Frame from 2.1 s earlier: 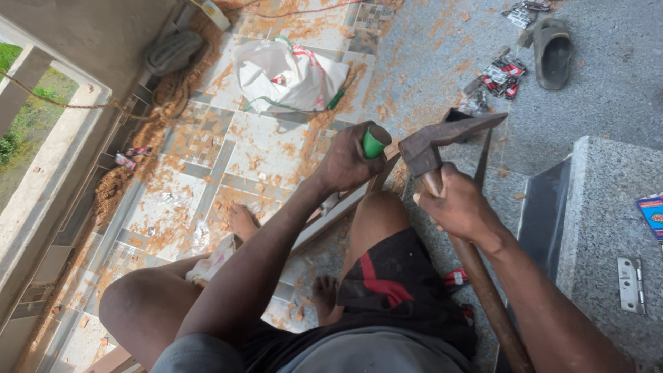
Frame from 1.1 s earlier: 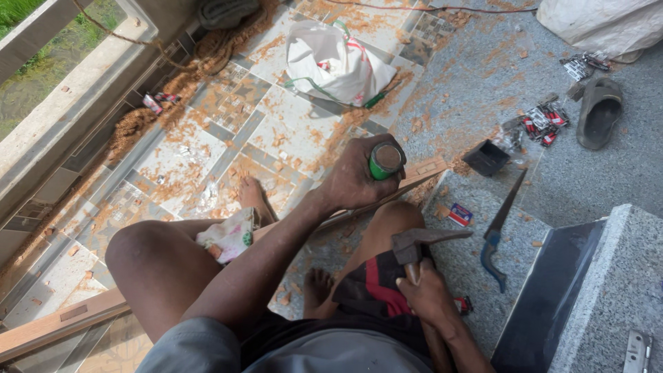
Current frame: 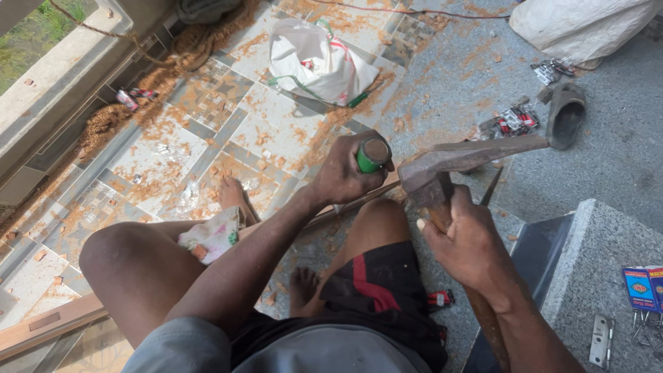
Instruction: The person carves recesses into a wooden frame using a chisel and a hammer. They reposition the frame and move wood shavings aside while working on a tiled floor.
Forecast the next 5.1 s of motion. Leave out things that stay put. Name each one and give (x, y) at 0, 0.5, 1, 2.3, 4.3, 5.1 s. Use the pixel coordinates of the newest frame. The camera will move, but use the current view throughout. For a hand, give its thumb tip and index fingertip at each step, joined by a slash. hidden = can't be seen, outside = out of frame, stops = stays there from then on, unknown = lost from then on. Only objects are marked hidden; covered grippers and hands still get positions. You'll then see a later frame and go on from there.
green-handled chisel: (370, 161) (325, 132) (29, 208) (115, 273) (209, 79) (270, 171)
wooden-handled adze hammer: (443, 212) (421, 263) hidden hidden hidden (481, 261)
left hand: (384, 177)/(383, 164) (353, 130)/(342, 125) (58, 191)/(28, 178) (123, 259)/(114, 248) (237, 60)/(228, 44) (252, 125)/(250, 118)
right hand: (422, 222)/(443, 199) (404, 269)/(416, 260) (292, 240)/(300, 237) (148, 206)/(161, 202) unknown

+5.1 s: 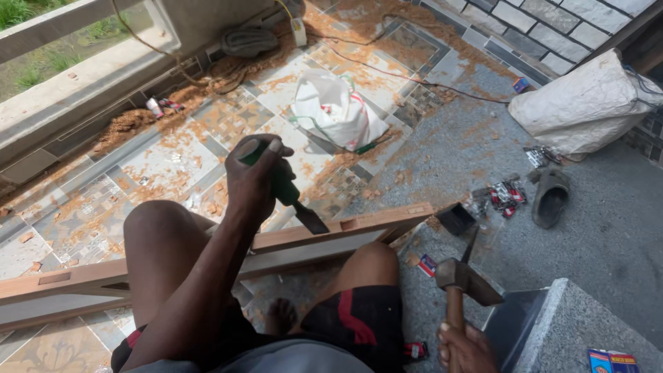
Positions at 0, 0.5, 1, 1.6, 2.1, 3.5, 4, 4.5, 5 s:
green-handled chisel: (284, 190) (302, 196) (296, 206) (298, 225) hidden hidden (315, 210) (285, 216) hidden
wooden-handled adze hammer: (456, 309) (589, 332) (560, 332) (491, 289) (178, 168) (309, 210) (390, 223) (338, 194) (342, 215)
left hand: (278, 146)/(276, 139) (294, 157)/(293, 155) (283, 183)/(279, 177) (295, 214)/(288, 209) (307, 217)/(294, 206) (305, 218)/(288, 204) (342, 211)/(332, 200) (314, 215)/(309, 209) (312, 220)/(306, 204)
right hand: (442, 324)/(440, 323) (562, 309)/(566, 303) (523, 305)/(526, 316) (450, 274)/(459, 254) (234, 219)/(228, 155) (255, 221)/(249, 201) (365, 228)/(378, 205) (320, 210)/(332, 173) (312, 219)/(309, 200)

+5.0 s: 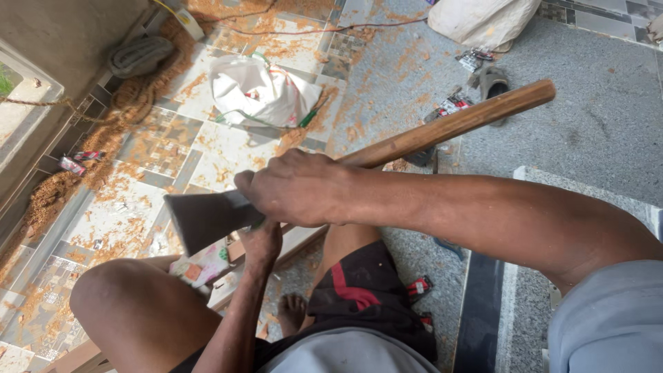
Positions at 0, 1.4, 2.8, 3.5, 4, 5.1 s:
green-handled chisel: hidden hidden (318, 133) (348, 118) (366, 125) (356, 118)
wooden-handled adze hammer: (290, 186) (159, 200) (440, 242) (378, 298) (374, 297) (378, 291)
left hand: (281, 209)/(271, 197) (294, 201)/(282, 192) (319, 118)/(312, 98) (369, 83)/(360, 80) (391, 109)/(385, 101) (379, 118)/(374, 113)
right hand: (262, 201)/(253, 184) (192, 200)/(177, 174) (409, 241)/(415, 232) (368, 309)/(376, 299) (363, 309)/(364, 293) (365, 300)/(370, 290)

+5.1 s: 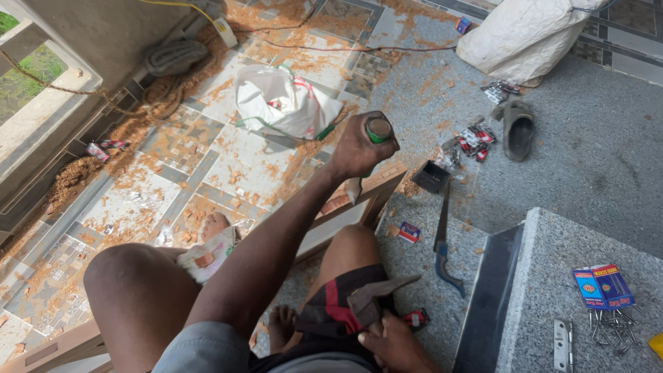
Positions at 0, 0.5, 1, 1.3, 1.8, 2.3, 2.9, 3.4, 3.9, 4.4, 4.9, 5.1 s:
green-handled chisel: (371, 145) (376, 146) (340, 167) (354, 157) (387, 167) (396, 159) (402, 152) (397, 154) (394, 158) (380, 164) (385, 159) (379, 161)
wooden-handled adze hammer: (375, 325) (442, 136) (450, 229) (464, 246) (484, 256) (474, 157) (449, 171) (458, 162) (437, 176) (426, 184) (476, 228) (480, 234)
left hand: (395, 148)/(390, 141) (394, 154)/(388, 149) (360, 165)/(354, 161) (379, 152)/(372, 145) (413, 159)/(413, 152) (417, 161)/(419, 146) (412, 166)/(412, 152) (405, 168)/(405, 155) (403, 169)/(405, 157) (389, 178)/(388, 164) (408, 159)/(409, 148) (401, 159)/(402, 147)
right hand: (361, 334)/(368, 322) (434, 137)/(458, 112) (426, 233)/(440, 212) (441, 249)/(453, 242) (462, 253)/(472, 248) (465, 142)/(482, 131) (442, 163)/(455, 152) (453, 154)/(467, 144) (432, 168)/(450, 155) (418, 180)/(436, 168) (455, 222)/(465, 220) (460, 231)/(470, 229)

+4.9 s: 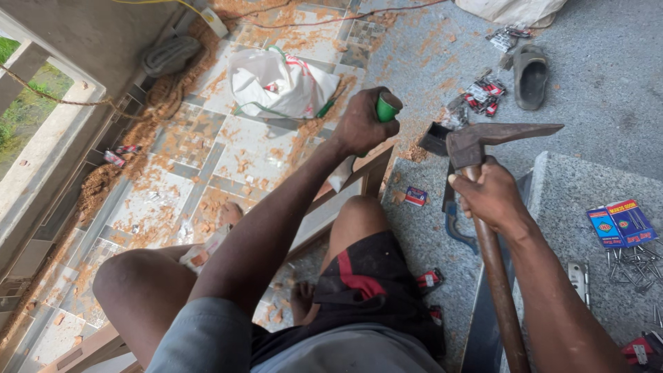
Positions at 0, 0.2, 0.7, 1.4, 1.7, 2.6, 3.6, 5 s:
green-handled chisel: (371, 126) (366, 129) (375, 131) (381, 125) (379, 130) (375, 139) (359, 141) (369, 143)
wooden-handled adze hammer: (474, 184) (480, 190) (507, 98) (433, 129) (474, 98) (436, 142) (481, 154) (413, 148)
left hand: (393, 123)/(394, 111) (387, 123)/(388, 111) (395, 133)/(398, 118) (393, 134)/(391, 122) (392, 140)/(395, 125) (386, 149)/(387, 134) (378, 142)/(382, 128) (381, 152)/(381, 137)
right hand: (452, 181)/(463, 178) (458, 190)/(469, 187) (473, 98)/(490, 84) (420, 136)/(431, 119) (441, 108)/(453, 100) (420, 142)/(435, 130) (457, 151)/(476, 140) (408, 154)/(425, 134)

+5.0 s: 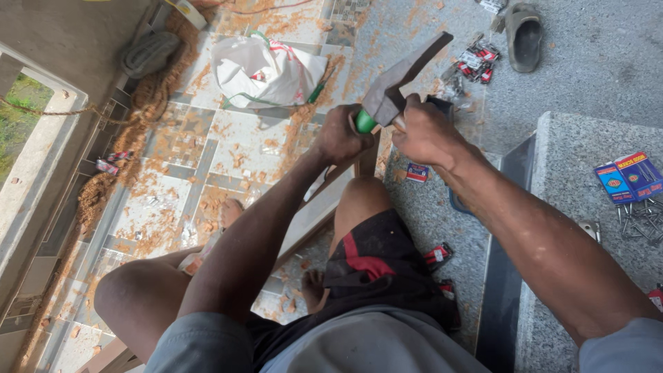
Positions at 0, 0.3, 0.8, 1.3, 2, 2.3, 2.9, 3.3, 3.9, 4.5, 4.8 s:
green-handled chisel: (358, 126) (360, 133) (349, 129) (347, 129) (305, 144) (250, 156) (298, 154) (304, 155) (283, 166) (291, 142) (260, 167)
wooden-handled adze hammer: (404, 126) (429, 118) (405, 138) (400, 127) (403, 186) (378, 250) (375, 246) (376, 249) (371, 98) (419, 213) (404, 259)
left hand: (373, 135)/(370, 119) (372, 141)/(375, 125) (362, 137)/(365, 119) (359, 136)/(363, 119) (323, 145)/(323, 129) (270, 146)/(267, 131) (315, 156)/(312, 144) (320, 160)/(315, 151) (302, 169)/(300, 160) (309, 134)/(306, 127) (275, 150)/(268, 145)
right hand: (400, 133)/(415, 111) (408, 126)/(423, 108) (396, 134)/(411, 117) (395, 124)/(411, 105) (389, 190)/(401, 178) (366, 254)/(379, 237) (363, 254)/(376, 237) (363, 256)/(377, 239) (336, 122)/(346, 76) (394, 217)/(410, 191) (393, 265)/(405, 247)

